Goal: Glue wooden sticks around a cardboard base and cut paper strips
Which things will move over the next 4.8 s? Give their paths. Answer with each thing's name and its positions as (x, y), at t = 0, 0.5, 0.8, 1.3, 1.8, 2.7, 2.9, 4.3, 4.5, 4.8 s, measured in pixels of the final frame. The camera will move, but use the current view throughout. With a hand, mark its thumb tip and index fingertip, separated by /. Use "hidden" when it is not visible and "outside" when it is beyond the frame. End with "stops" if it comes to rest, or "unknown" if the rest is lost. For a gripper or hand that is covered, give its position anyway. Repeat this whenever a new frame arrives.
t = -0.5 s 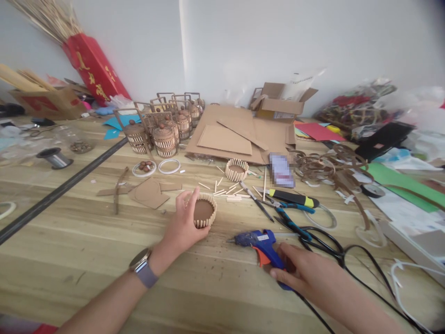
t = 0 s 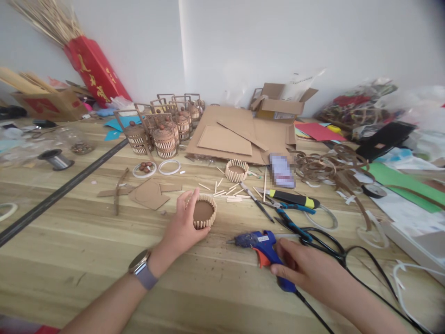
blue hot glue gun: (262, 243) (262, 243) (262, 243) (261, 244) (270, 232) (249, 232) (247, 231) (244, 238) stops
right hand: (274, 263)/(284, 266) (271, 263)/(282, 266) (272, 264)/(284, 267) (274, 262)/(284, 270) (269, 255)/(270, 257) (242, 240)/(244, 250) (242, 240)/(241, 245) (238, 246)/(234, 248) (238, 246)/(233, 244) (238, 247)/(231, 241)

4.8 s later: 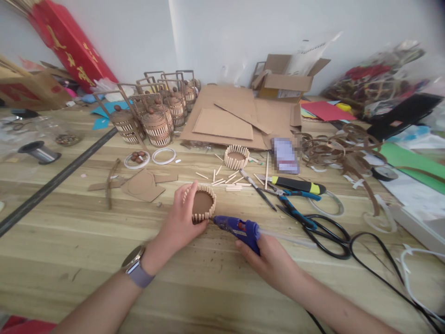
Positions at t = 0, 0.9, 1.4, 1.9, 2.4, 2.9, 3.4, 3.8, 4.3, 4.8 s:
blue hot glue gun: (244, 230) (242, 231) (250, 230) (254, 229) (255, 230) (262, 234) (250, 240) stops
right hand: (238, 239)/(230, 231) (237, 241)/(232, 236) (242, 239)/(242, 244) (248, 238)/(248, 244) (247, 243)/(255, 251) (248, 242)/(246, 242) (239, 245)/(240, 244) stops

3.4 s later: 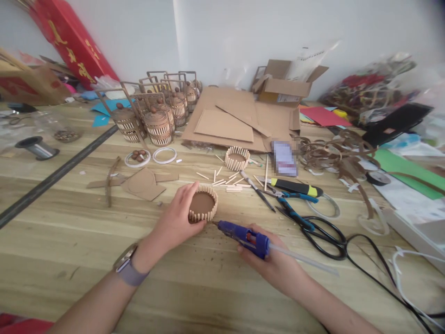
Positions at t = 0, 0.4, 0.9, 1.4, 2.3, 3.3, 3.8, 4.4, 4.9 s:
blue hot glue gun: (250, 239) (249, 239) (248, 239) (248, 240) (246, 240) (249, 239) (254, 238) (256, 237) (261, 233)

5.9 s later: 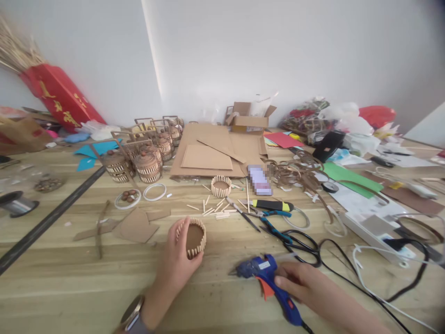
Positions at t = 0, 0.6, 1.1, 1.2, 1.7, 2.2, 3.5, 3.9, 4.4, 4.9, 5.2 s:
round cardboard base ringed with sticks: (192, 238) (189, 237) (193, 237) (195, 236) (200, 236) (202, 235) (210, 232) (210, 232) (210, 232) (206, 228) (194, 213)
left hand: (194, 246)/(189, 217) (192, 248)/(191, 221) (193, 248)/(190, 221) (193, 247)/(192, 220) (193, 249)/(192, 223) (197, 247)/(195, 220) (214, 253)/(207, 215) (210, 249)/(207, 214) (211, 248)/(207, 213) (206, 244)/(198, 211) (195, 225)/(184, 196)
right hand: (274, 275)/(287, 291) (304, 274)/(314, 290) (304, 274)/(314, 294) (306, 270)/(316, 293) (265, 225)/(271, 242) (265, 232)/(270, 249) (219, 252)/(214, 215) (218, 250)/(214, 212) (217, 250)/(214, 213) (223, 248)/(218, 212) (225, 243)/(218, 217)

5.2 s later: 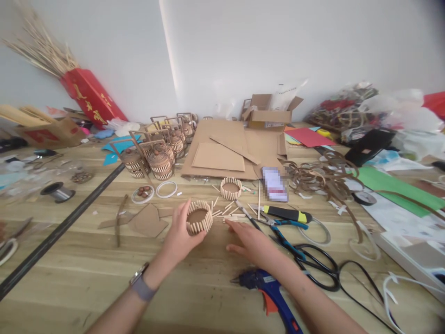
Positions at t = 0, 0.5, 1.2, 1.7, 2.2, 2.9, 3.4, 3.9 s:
round cardboard base ringed with sticks: (199, 217) (201, 188) (203, 191) stops
bunch of short wooden sticks: (225, 212) (225, 212) (225, 212) (232, 211) (225, 214) (211, 213) (206, 210) (209, 218)
left hand: (200, 227)/(190, 198) (204, 196)/(197, 176) (214, 201)/(220, 195) (229, 215)/(231, 204) (223, 233)/(224, 214) (232, 219)/(234, 220) (208, 220)/(210, 216) (205, 220)/(214, 211)
right hand: (230, 248)/(224, 221) (231, 248)/(224, 226) (232, 238)/(225, 229) (252, 218)/(248, 215) (245, 206)/(248, 200) (233, 205)/(234, 203) (212, 207)/(213, 199) (216, 227)/(207, 225)

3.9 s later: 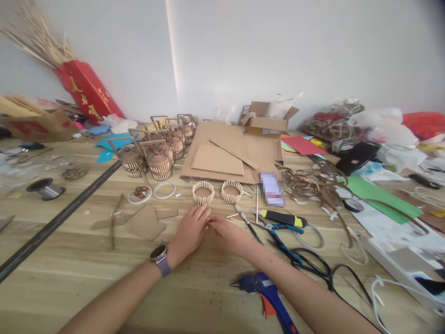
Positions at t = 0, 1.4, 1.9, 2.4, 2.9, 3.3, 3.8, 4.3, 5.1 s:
blue hot glue gun: (263, 286) (265, 287) (268, 301) (335, 244) stops
bunch of short wooden sticks: (208, 221) (176, 210) stops
brown paper strip: hidden hidden hidden hidden hidden (359, 163) (235, 264) (236, 273) (236, 273)
left hand: (205, 223)/(213, 213) (192, 245)/(186, 220) (193, 243)/(190, 222) (191, 243)/(188, 223) (190, 245)/(188, 223) (189, 242)/(190, 221) (219, 259)/(217, 273) (197, 273)/(207, 275) (190, 286)/(208, 273)
right hand: (216, 230)/(206, 228) (268, 299)/(272, 296) (289, 330)/(281, 315) (332, 253)/(341, 266) unknown

